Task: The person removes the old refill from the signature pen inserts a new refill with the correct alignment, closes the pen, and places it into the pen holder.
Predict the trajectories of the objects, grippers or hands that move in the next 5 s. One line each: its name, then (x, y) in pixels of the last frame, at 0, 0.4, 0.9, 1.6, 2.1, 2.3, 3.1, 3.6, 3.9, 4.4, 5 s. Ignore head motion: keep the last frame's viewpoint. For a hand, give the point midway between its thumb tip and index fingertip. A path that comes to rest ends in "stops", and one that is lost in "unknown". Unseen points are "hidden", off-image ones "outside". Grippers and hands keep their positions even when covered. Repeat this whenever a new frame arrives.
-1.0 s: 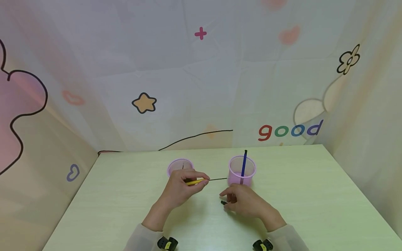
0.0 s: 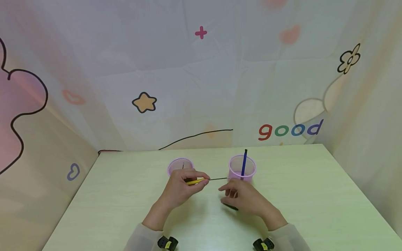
right hand: (221, 191) (220, 190) (219, 187) (218, 183) (220, 183) (221, 182) (220, 176) stops

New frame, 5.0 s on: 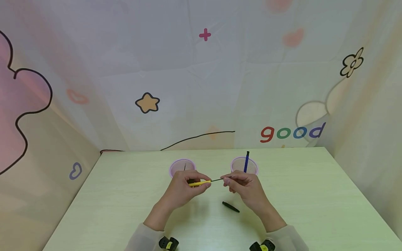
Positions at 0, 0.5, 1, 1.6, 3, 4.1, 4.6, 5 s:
thin black pen refill: (222, 179) (224, 177) (226, 175) (228, 173) (231, 174) (229, 183) (229, 185) (227, 189)
right hand: (224, 176) (226, 175) (229, 172) (231, 170) (234, 170) (230, 180) (229, 182) (227, 186)

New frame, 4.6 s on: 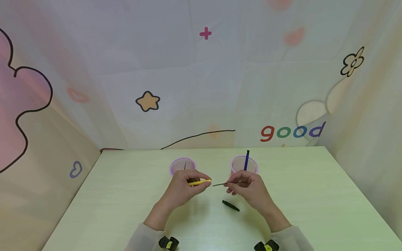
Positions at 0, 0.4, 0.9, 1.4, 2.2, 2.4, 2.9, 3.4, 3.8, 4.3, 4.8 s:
thin black pen refill: (229, 183) (227, 187) (223, 192) (222, 196) (221, 201) (220, 202) (218, 207) (219, 208) stops
right hand: (229, 180) (227, 185) (224, 189) (223, 193) (221, 197) (220, 198) (221, 202) (222, 204) stops

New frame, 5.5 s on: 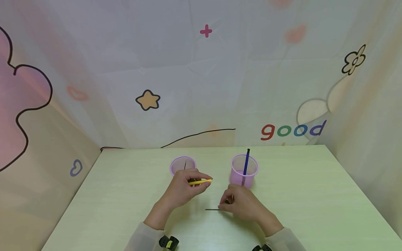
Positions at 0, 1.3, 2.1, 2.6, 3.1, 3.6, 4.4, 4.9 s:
right hand: (220, 201) (214, 179) (207, 168) (205, 164) (200, 161) (195, 161) (189, 162) (189, 163)

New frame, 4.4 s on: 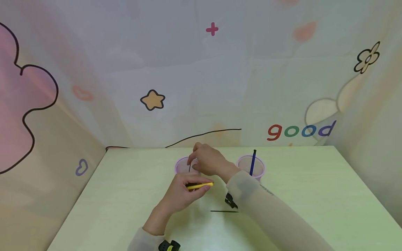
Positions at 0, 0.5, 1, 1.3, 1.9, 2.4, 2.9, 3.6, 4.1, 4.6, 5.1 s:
thin black pen refill: (190, 169) (190, 169) (191, 169) (191, 169) (192, 169) (192, 166) (195, 163) (199, 161) (205, 159) (210, 159) (216, 160)
right hand: (194, 162) (194, 163) (196, 165) (196, 165) (196, 164) (197, 162) (199, 160) (204, 158) (209, 158) (214, 158) (220, 158)

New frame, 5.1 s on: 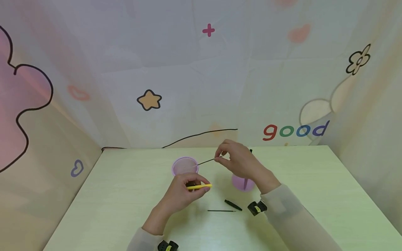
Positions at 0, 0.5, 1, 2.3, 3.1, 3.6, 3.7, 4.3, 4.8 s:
thin black pen refill: (213, 160) (216, 160) (220, 161) (230, 170) (233, 175) (234, 177) (234, 177) (230, 178) (228, 180)
right hand: (217, 158) (221, 159) (224, 160) (234, 169) (237, 173) (238, 174) (238, 175) (234, 177) (232, 178)

